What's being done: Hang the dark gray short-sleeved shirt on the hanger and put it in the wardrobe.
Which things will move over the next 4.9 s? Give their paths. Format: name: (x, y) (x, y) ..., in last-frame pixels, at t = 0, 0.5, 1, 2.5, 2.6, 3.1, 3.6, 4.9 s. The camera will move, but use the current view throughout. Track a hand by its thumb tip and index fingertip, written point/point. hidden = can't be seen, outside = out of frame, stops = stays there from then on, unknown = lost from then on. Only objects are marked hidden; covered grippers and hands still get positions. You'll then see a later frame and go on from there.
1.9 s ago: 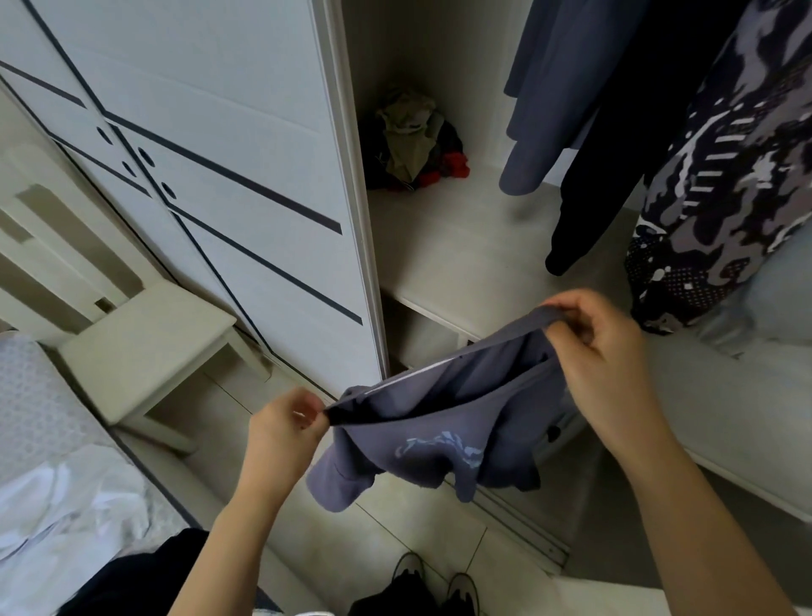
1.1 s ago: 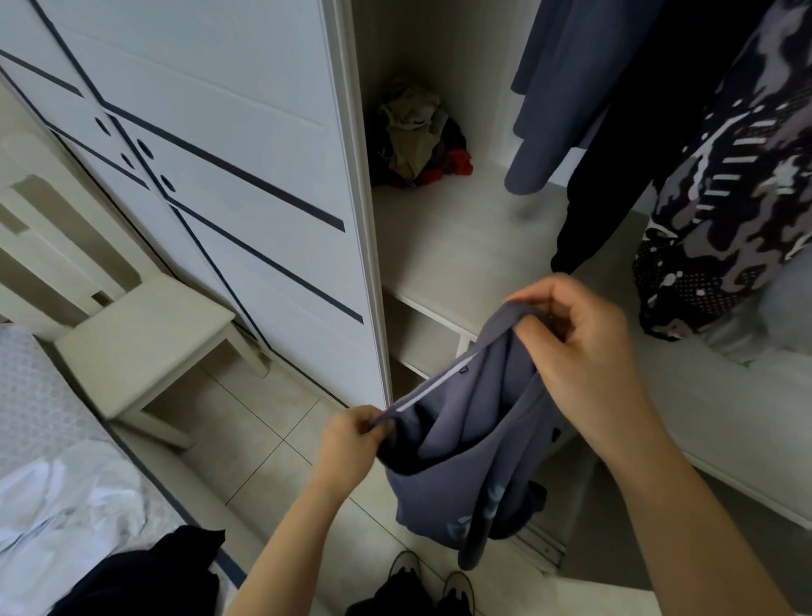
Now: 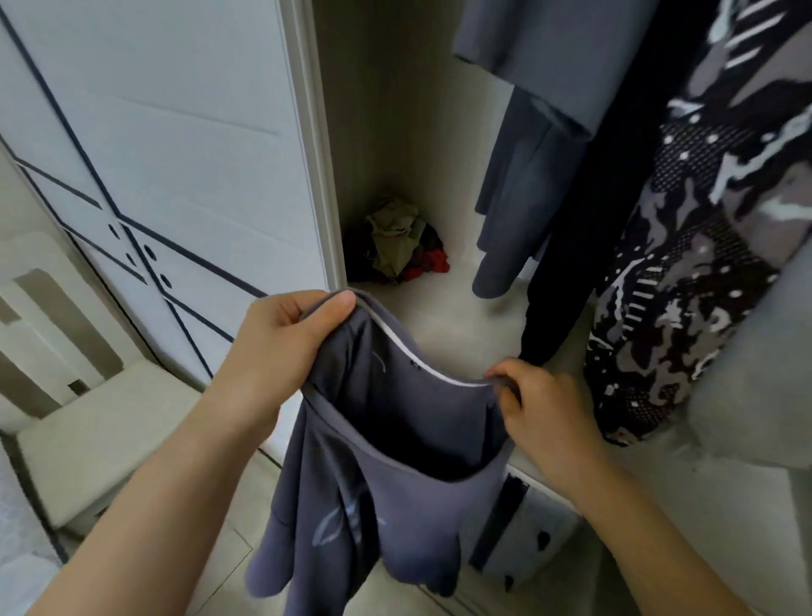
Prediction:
dark gray printed shirt: (387, 495) (346, 268) (354, 23) outside outside outside outside (163, 72)
left hand: (350, 294)/(356, 326) outside outside outside outside outside unknown
right hand: (503, 385)/(488, 382) (484, 46)/(467, 45) outside outside outside unknown

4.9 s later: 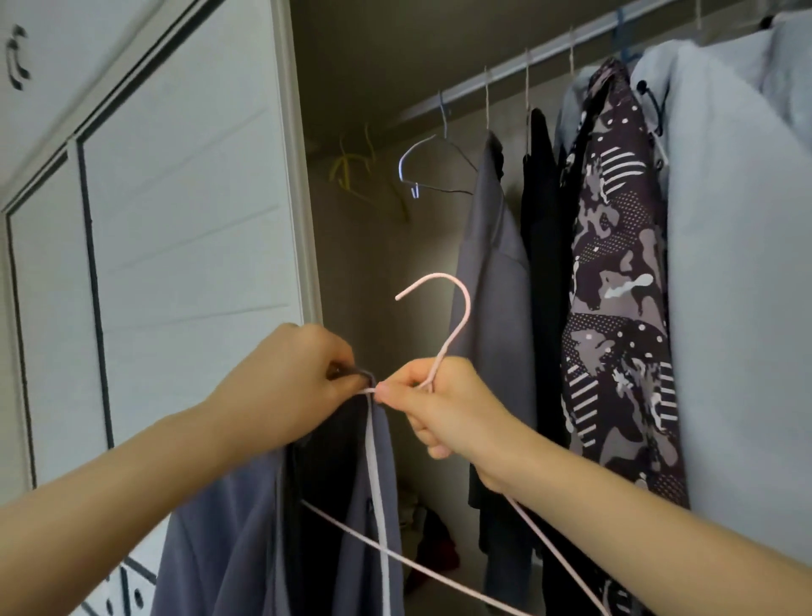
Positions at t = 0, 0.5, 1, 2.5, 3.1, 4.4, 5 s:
dark gray printed shirt: (260, 540) (277, 534) (256, 610) outside outside outside outside
pink wire hanger: (406, 438) (404, 432) (371, 439) outside outside outside outside
left hand: (369, 370)/(346, 387) (367, 387)/(366, 383) (330, 413)/(331, 417) outside outside outside outside
right hand: (380, 392)/(379, 409) (396, 360)/(406, 376) (378, 467)/(361, 443) outside outside outside outside

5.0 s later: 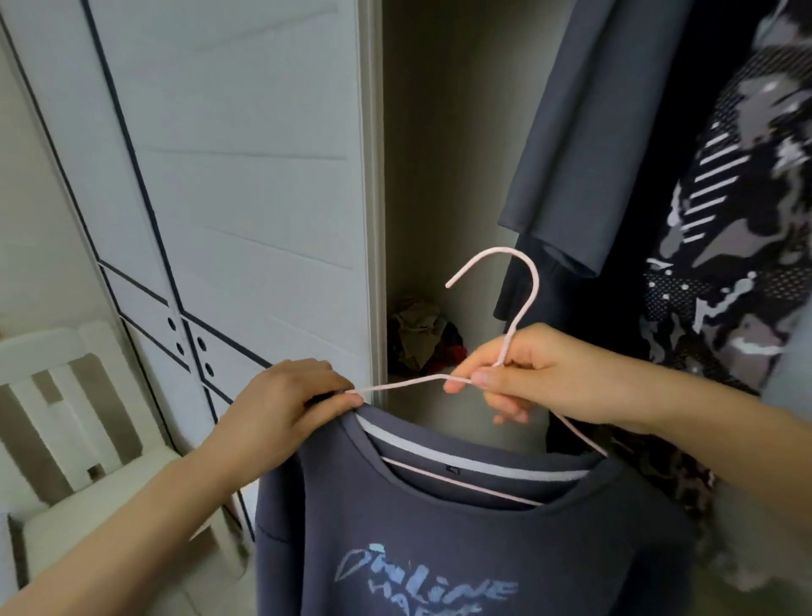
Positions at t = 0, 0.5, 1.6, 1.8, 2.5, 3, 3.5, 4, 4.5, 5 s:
dark gray printed shirt: (450, 559) (581, 448) (559, 195) (548, 189) (529, 114) (604, 123) (612, 94) (607, 101) (563, 110) (555, 56)
pink wire hanger: (488, 400) (630, 250) outside outside outside outside outside outside outside outside
left hand: (359, 393)/(361, 402) (486, 253)/(480, 259) outside outside outside outside outside outside outside outside
right hand: (471, 373)/(446, 390) (608, 204)/(588, 231) outside outside outside outside outside outside outside outside

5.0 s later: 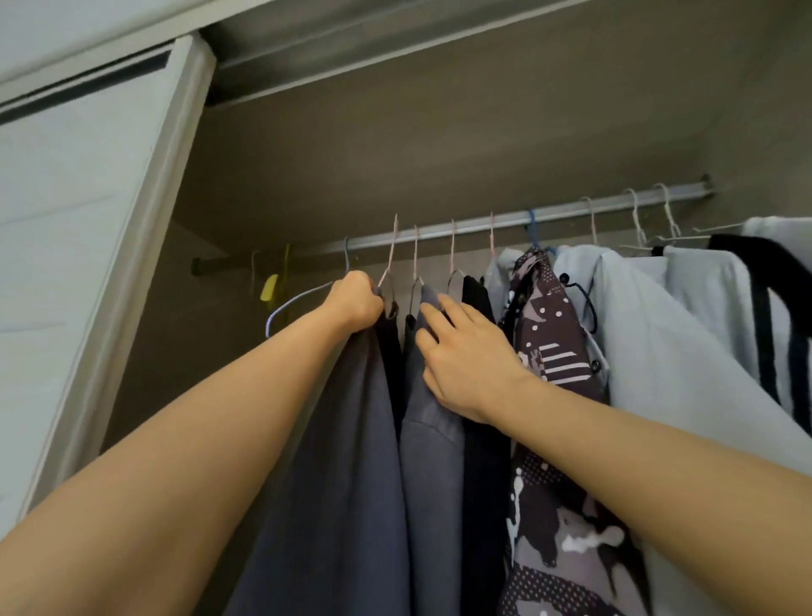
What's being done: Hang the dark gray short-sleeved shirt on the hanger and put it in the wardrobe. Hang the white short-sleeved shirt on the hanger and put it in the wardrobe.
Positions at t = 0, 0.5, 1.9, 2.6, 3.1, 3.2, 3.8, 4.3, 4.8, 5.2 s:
dark gray printed shirt: (343, 489) (343, 495) outside hidden hidden hidden hidden hidden hidden hidden
left hand: (376, 296)/(377, 304) (386, 319)/(369, 311) outside unknown
right hand: (430, 367)/(434, 333) (416, 366)/(427, 338) outside unknown

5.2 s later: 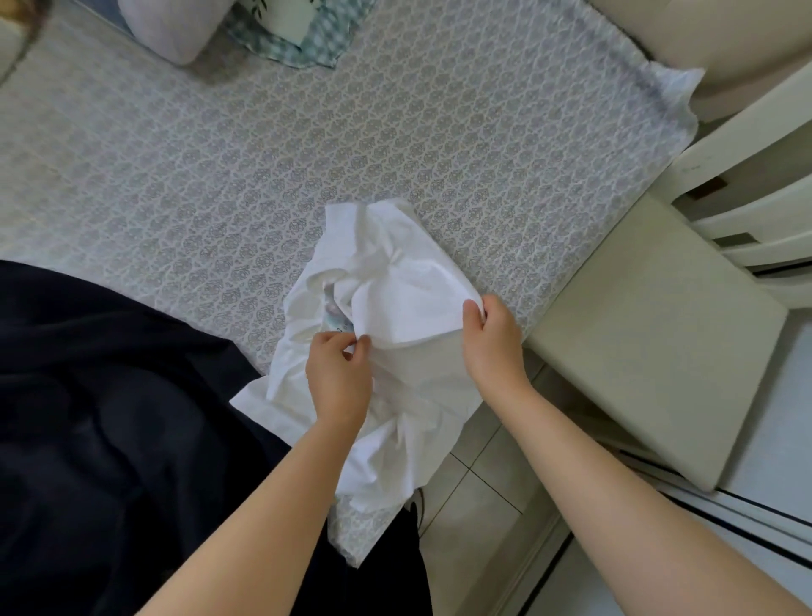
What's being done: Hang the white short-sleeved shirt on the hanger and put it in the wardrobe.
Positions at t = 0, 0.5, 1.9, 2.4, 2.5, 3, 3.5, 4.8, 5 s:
white printed short-sleeved shirt: (384, 349) (401, 309) hidden hidden hidden hidden hidden hidden hidden
left hand: (361, 334)/(367, 352) (332, 298)/(347, 337) unknown
right hand: (472, 301)/(475, 326) (589, 232)/(577, 233) unknown

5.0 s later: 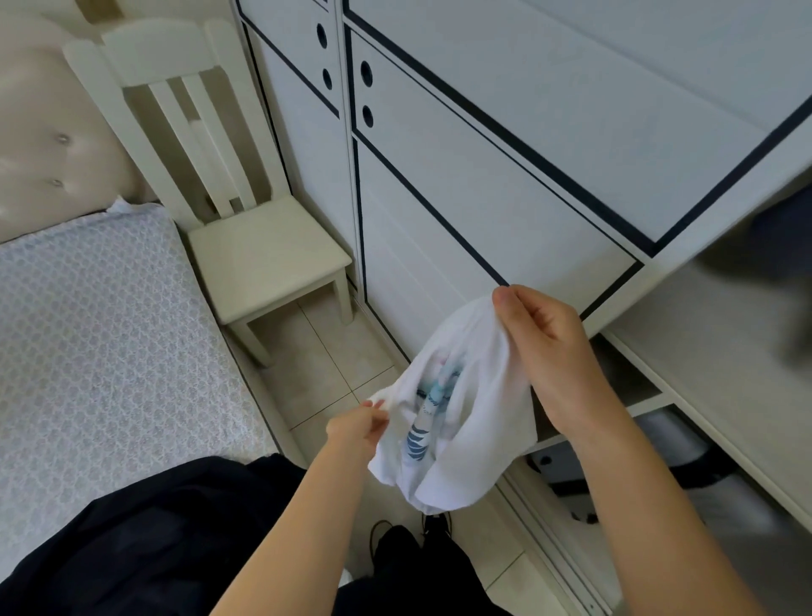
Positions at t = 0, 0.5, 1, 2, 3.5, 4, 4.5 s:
white printed short-sleeved shirt: (450, 406) (415, 396) (402, 397) (536, 428) outside (705, 590) (734, 593)
left hand: (387, 425)/(384, 409) (391, 326)/(386, 301) (409, 363)/(444, 354) (422, 378)/(437, 397) outside/(696, 557) (507, 485)/(520, 473) (576, 475)/(571, 488)
right hand: (497, 287)/(512, 334) (461, 401)/(498, 420) (407, 350)/(421, 354) (681, 338)/(656, 343) outside outside outside

